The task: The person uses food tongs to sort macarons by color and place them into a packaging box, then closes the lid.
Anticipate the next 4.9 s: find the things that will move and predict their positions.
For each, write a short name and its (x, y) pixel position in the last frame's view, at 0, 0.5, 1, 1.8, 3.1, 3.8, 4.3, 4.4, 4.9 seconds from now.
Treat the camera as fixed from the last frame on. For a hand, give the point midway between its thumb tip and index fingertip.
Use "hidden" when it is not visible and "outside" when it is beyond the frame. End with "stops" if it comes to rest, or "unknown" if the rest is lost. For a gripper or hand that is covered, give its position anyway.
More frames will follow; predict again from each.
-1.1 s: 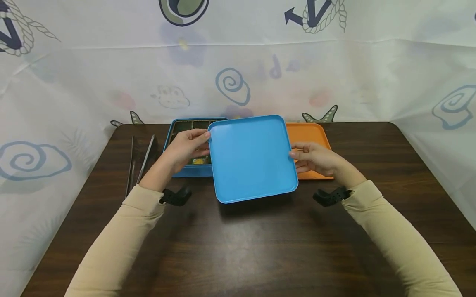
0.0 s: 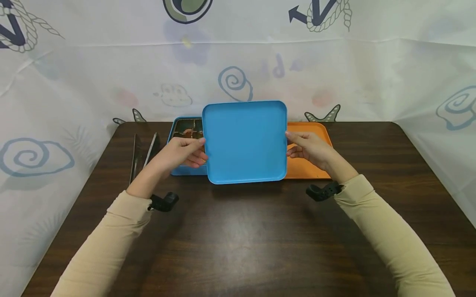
blue square box lid: (245, 142) (241, 140) (239, 143) (235, 144) (203, 135) (199, 137) stops
left hand: (201, 145) (191, 136) (187, 137) (187, 134) (160, 137) (162, 140) (167, 138) (168, 137) (173, 133)
right hand: (277, 136) (275, 141) (275, 137) (264, 136) (227, 140) (221, 142) (220, 142) (218, 141) (216, 140)

